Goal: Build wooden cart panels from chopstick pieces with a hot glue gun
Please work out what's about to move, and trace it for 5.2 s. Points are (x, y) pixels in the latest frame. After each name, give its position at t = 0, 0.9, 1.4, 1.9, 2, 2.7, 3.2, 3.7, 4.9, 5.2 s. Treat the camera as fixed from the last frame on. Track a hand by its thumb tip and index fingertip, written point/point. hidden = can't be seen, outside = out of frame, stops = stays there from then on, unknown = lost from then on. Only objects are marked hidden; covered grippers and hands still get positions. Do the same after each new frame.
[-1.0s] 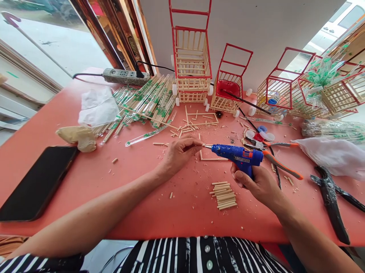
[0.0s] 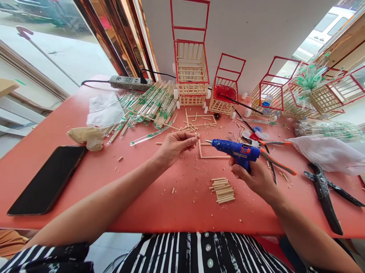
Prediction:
blue hot glue gun: (238, 150) (250, 152) (240, 154) (240, 154) (240, 154) (239, 154) stops
short wooden chopstick piece: (197, 136) (209, 125) (208, 129) stops
left hand: (203, 139)/(197, 140) (216, 121)/(209, 124) (212, 123)/(204, 129) (208, 123)/(204, 128) (208, 124)/(204, 129) (207, 125)/(204, 130) (205, 125)/(204, 129) (206, 125)/(204, 130) (211, 123)/(203, 130) (207, 124)/(203, 130)
right hand: (229, 165)/(231, 168) (235, 161)/(238, 163) (231, 162)/(237, 164) stops

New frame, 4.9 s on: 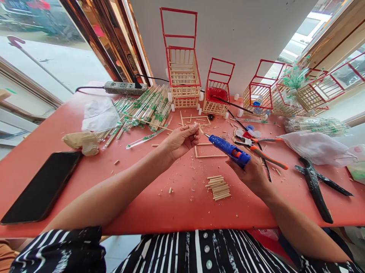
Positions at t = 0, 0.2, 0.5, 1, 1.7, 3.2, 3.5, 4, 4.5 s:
blue hot glue gun: (230, 150) (229, 151) (232, 150) (289, 132) (275, 152) (277, 154) stops
short wooden chopstick piece: (200, 129) (200, 129) (201, 130) (199, 121) (215, 146) (224, 177) (236, 163) (235, 143) (239, 140)
left hand: (204, 123)/(197, 129) (200, 124)/(197, 130) (206, 124)/(198, 131) (205, 113)/(195, 123) (223, 144)/(207, 146) (229, 190)/(216, 171) (190, 140)/(190, 140) (194, 138)/(191, 139) (201, 142)/(196, 147)
right hand: (226, 158)/(231, 159) (225, 159)/(231, 161) (226, 157)/(232, 159) (280, 143)/(282, 129) (289, 164)/(275, 144) (225, 181)/(225, 179) (235, 165)/(232, 163) (235, 144)/(235, 144) (240, 141)/(240, 143)

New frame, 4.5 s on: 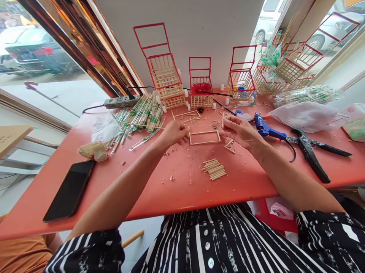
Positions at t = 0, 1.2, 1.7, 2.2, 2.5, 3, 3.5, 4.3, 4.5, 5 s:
short wooden chopstick piece: (223, 121) (214, 130) (213, 126) (208, 132) stops
rectangular chopstick frame: (204, 137) (203, 132) (211, 128) stops
left hand: (193, 132)/(189, 137) (194, 129)/(190, 133) (199, 129)/(198, 133) (203, 129)/(201, 133) (205, 127)/(201, 133) (206, 127)/(202, 133) (206, 129)/(202, 133) stops
right hand: (221, 120)/(226, 124) (212, 133)/(217, 134) (213, 129)/(214, 131) (209, 133)/(211, 136) (209, 133)/(210, 136) (209, 134)/(210, 137) (208, 134)/(210, 137) stops

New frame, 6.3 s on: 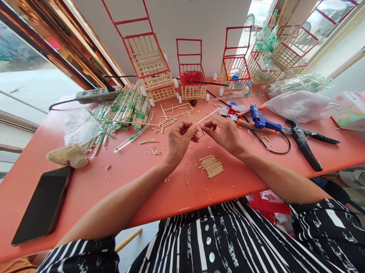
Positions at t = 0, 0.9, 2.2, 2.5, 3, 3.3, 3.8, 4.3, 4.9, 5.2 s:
left hand: (198, 125)/(195, 129) (197, 125)/(191, 128) (201, 129)/(194, 134) (201, 129)/(195, 133) (200, 129)/(194, 133) (200, 128)/(195, 133) (202, 126)/(194, 135) (205, 134)/(198, 139) (206, 135)/(199, 139) (205, 131)/(199, 135)
right hand: (201, 127)/(205, 131) (214, 113)/(216, 124) (212, 114)/(211, 124) stops

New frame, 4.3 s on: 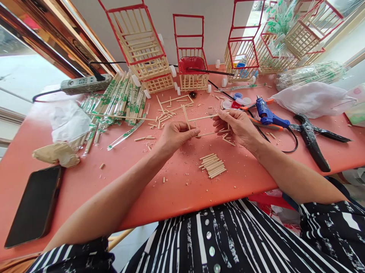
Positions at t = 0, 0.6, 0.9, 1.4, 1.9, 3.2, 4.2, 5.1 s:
short wooden chopstick piece: (197, 128) (197, 128) (198, 128) (196, 128) (196, 129) (197, 128) (200, 123) (206, 113)
rectangular chopstick frame: (206, 126) (206, 126) (206, 126) (205, 126) (205, 126) (206, 126) (209, 122) (215, 112)
left hand: (207, 131)/(199, 136) (208, 133)/(200, 137) (207, 128)/(199, 132) (201, 127)/(193, 126) (203, 127)/(193, 126) (203, 129)/(197, 125) (196, 115)/(194, 126) (180, 107)/(174, 128)
right hand: (214, 108)/(214, 119) (214, 108)/(214, 120) (215, 107)/(215, 118) (214, 108)/(214, 119) (215, 109)/(214, 120) (218, 109)/(214, 119) (217, 101)/(218, 115) (227, 90)/(225, 106)

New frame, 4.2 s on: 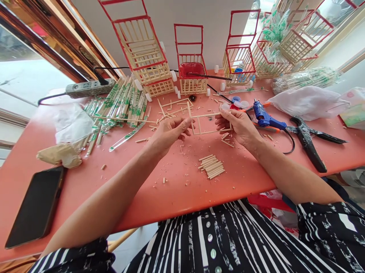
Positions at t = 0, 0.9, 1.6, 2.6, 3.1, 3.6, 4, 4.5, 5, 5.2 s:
short wooden chopstick piece: (200, 125) (205, 115) (202, 118) (198, 120) (200, 116) (200, 123) (200, 121) (195, 127) stops
rectangular chopstick frame: (208, 124) (214, 114) (210, 118) (207, 119) (208, 114) (210, 122) (209, 121) (204, 126) stops
left hand: (195, 117)/(193, 128) (180, 109)/(174, 130) (181, 111)/(177, 128) (159, 102)/(164, 108) (133, 120)/(140, 118) (151, 110)/(153, 135) (185, 109)/(183, 117) (202, 128)/(195, 131) (205, 131)/(196, 134) (204, 130)/(196, 134)
right hand: (215, 105)/(216, 117) (225, 94)/(224, 109) (222, 102)/(220, 115) (218, 98)/(217, 114) (222, 95)/(219, 110) (219, 102)/(217, 118) (226, 103)/(219, 115) (218, 110)/(214, 120) stops

